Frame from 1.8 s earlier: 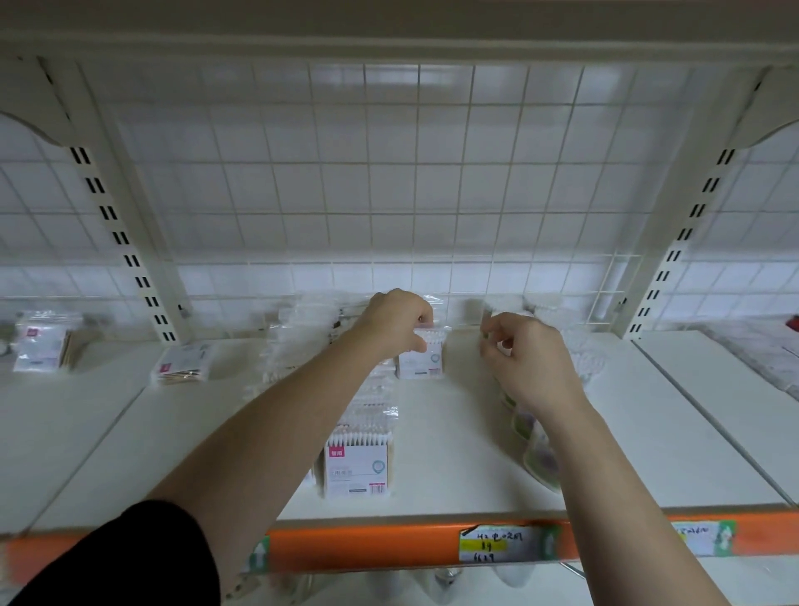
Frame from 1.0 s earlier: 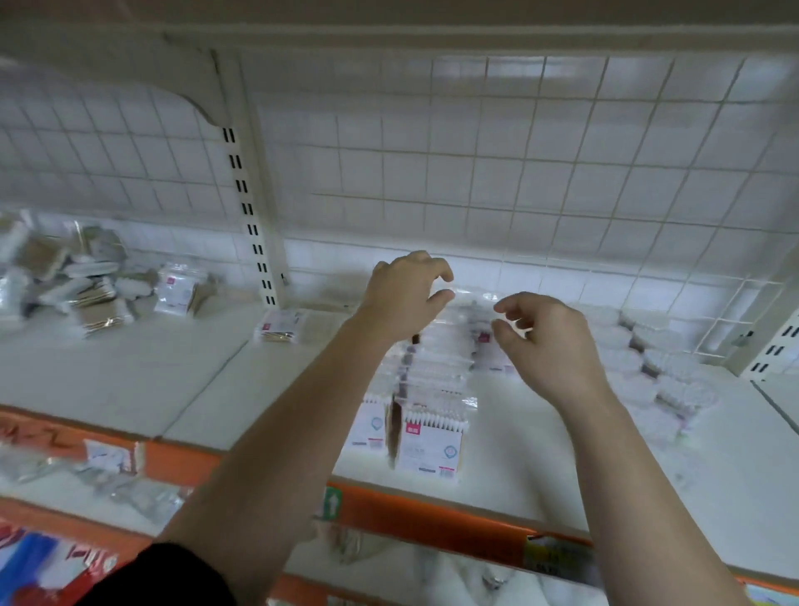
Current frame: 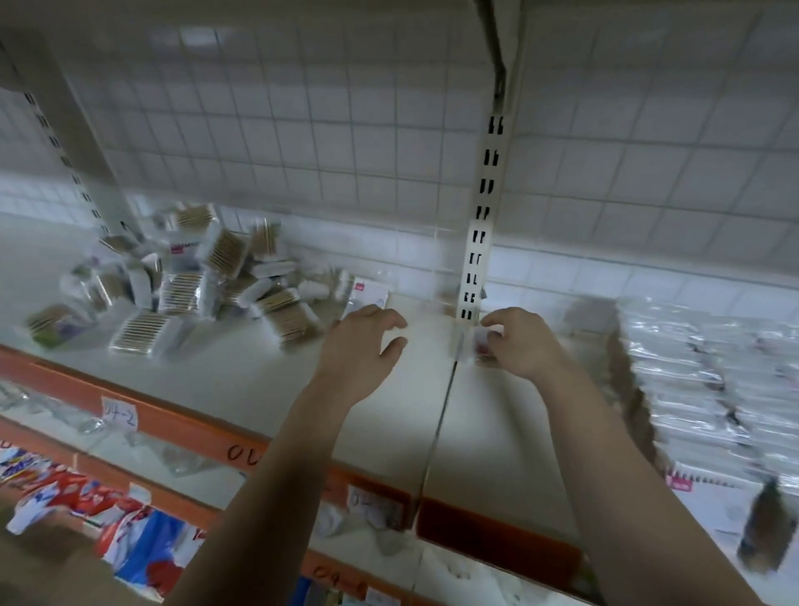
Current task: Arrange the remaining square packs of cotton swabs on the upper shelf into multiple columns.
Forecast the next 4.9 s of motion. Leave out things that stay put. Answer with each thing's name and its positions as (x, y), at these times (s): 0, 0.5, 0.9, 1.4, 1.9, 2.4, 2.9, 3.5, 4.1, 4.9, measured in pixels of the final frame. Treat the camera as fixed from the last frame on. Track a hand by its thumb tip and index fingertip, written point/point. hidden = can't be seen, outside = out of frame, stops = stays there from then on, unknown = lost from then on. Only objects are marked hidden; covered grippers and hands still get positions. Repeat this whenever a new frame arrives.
square pack of cotton swabs: (482, 346) (476, 348) (472, 337) (476, 346) (471, 346) (585, 311) outside outside outside hidden
square pack of cotton swabs: (366, 297) (366, 297) (366, 297) (377, 306) (380, 313) (494, 284) (737, 315) outside outside outside
left hand: (402, 338)/(404, 326) (375, 330)/(378, 318) (362, 308)/(368, 289) (381, 301)/(380, 264) (388, 302)/(380, 287) (493, 266)/(491, 247) (745, 300)/(734, 278) outside outside outside
right hand: (497, 335)/(481, 326) (480, 358)/(482, 324) (472, 337)/(486, 315) (474, 340)/(482, 323) (461, 328)/(483, 323) (589, 297)/(600, 276) outside outside outside outside

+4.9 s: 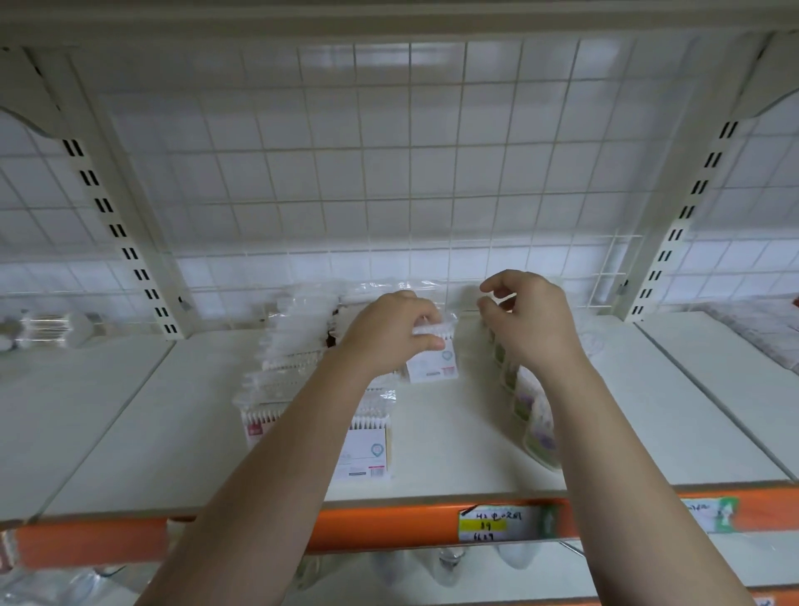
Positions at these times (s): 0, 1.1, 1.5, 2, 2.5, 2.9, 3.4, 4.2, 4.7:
square pack of cotton swabs: (432, 355) (409, 359) stops
left hand: (445, 343)/(439, 323) (355, 283)/(347, 274) (131, 323)/(130, 313) outside outside outside outside outside outside
right hand: (486, 297)/(482, 286) (407, 294)/(404, 285) (226, 302)/(223, 293) outside outside outside outside outside outside

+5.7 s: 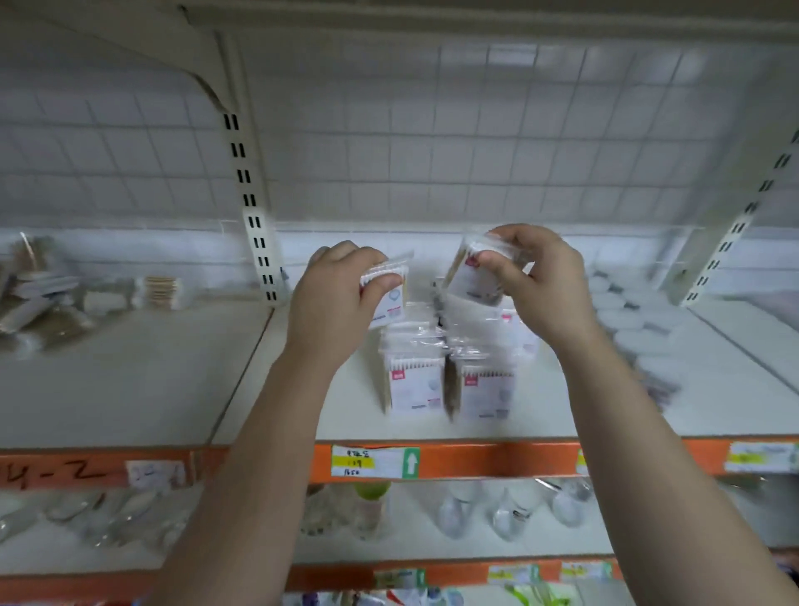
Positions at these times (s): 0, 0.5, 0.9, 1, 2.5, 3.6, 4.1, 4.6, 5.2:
square pack of cotton swabs: (478, 271) (540, 318) (528, 347) (527, 345) hidden hidden hidden hidden hidden
square pack of cotton swabs: (386, 294) (464, 292) (460, 297) (460, 296) (534, 352) (538, 343) stops
left hand: (393, 272)/(383, 265) (477, 269)/(462, 257) (469, 276)/(456, 267) (469, 275)/(456, 266) (547, 345)/(547, 321) (346, 296)/(344, 279) outside outside outside
right hand: (483, 251)/(486, 241) (542, 303)/(545, 290) (521, 343)/(516, 314) (522, 343)/(519, 310) (599, 302)/(590, 289) (421, 293)/(411, 282) (44, 357)/(33, 344) outside outside

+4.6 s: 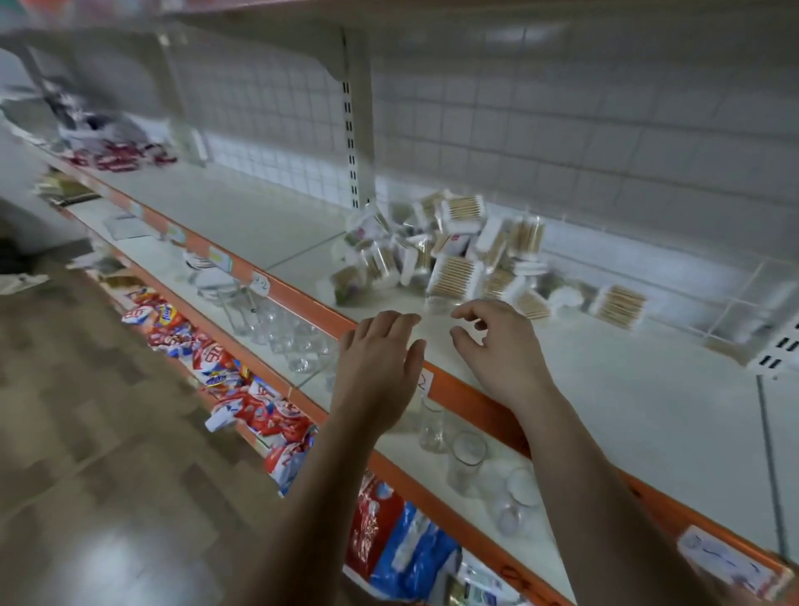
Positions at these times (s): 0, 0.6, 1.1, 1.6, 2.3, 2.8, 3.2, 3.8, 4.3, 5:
square pack of cotton swabs: (454, 277) (446, 273) (449, 283) (460, 289) (504, 288) (518, 290) (510, 296) (622, 377) outside hidden
square pack of cotton swabs: (452, 245) (452, 245) (452, 245) (452, 245) (464, 238) (465, 234) (453, 244) (554, 325) outside outside
left hand: (419, 338)/(415, 314) (393, 260)/(391, 254) (390, 262)/(396, 256) (414, 268)/(421, 260) (454, 246)/(457, 229) (455, 228)/(457, 214) (441, 226)/(452, 205) (566, 302)/(566, 292) outside outside
right hand: (454, 327)/(449, 312) (441, 263)/(441, 250) (444, 291)/(454, 256) (451, 306)/(471, 262) (484, 302)/(499, 280) (522, 279)/(535, 282) (526, 288)/(532, 283) (642, 369)/(650, 359) outside unknown

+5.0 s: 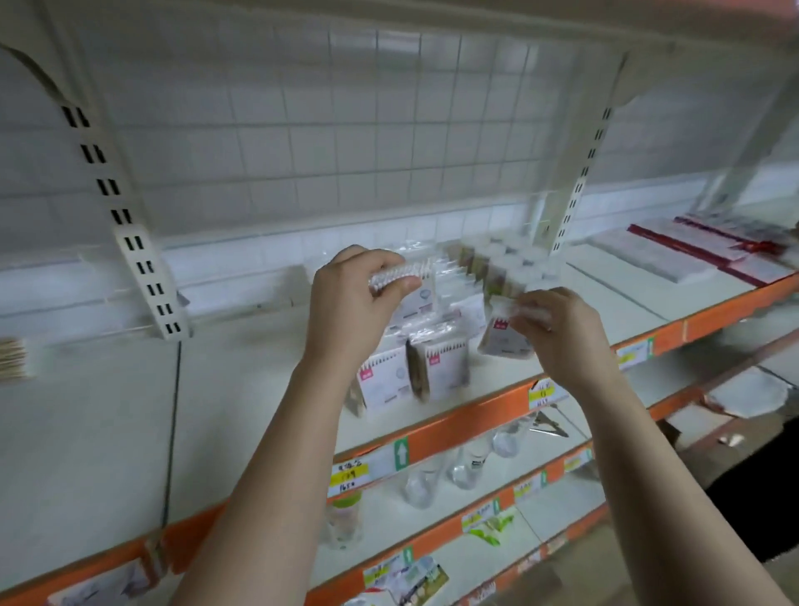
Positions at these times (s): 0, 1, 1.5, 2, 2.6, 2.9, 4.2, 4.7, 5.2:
square pack of cotton swabs: (407, 292) (443, 272) (509, 304) (487, 343) stops
left hand: (417, 278)/(404, 263) (453, 256)/(440, 249) (524, 288)/(508, 277) (504, 331)/(488, 318) (488, 318)/(467, 297) (432, 295)/(414, 299) unknown
right hand: (515, 322)/(516, 305) (468, 323)/(468, 303) (531, 276)/(518, 274) (537, 280)/(525, 275) (529, 280)/(519, 275) (483, 284)/(469, 278) outside outside outside

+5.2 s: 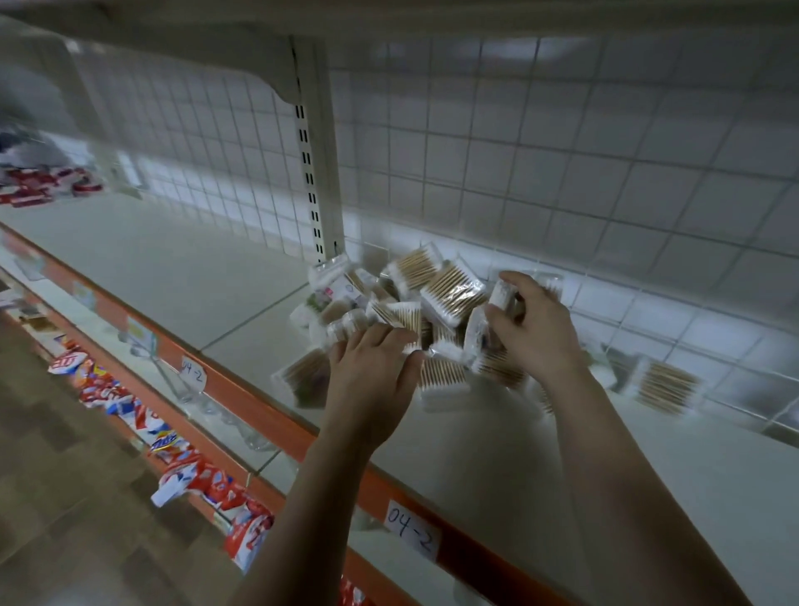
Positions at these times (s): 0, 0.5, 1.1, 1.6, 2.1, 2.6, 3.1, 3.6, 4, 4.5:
square pack of cotton swabs: (503, 300) (515, 303) (558, 336) (577, 360) (569, 381) (551, 387) (589, 442) (798, 602) outside hidden
square pack of cotton swabs: (453, 294) (453, 294) (453, 294) (466, 296) (471, 299) (461, 307) (496, 327) (649, 449) outside hidden
left hand: (415, 348)/(412, 336) (410, 336)/(413, 331) (446, 317)/(452, 308) (458, 287)/(463, 274) (469, 284)/(482, 261) (452, 314)/(470, 262) (501, 349)/(496, 316) (661, 518)/(669, 435) outside unknown
right hand: (486, 305)/(499, 270) (489, 311)/(507, 274) (581, 312)/(571, 311) (564, 374)/(595, 343) (566, 377)/(598, 351) (549, 379)/(569, 349) (582, 434)/(608, 402) outside outside unknown

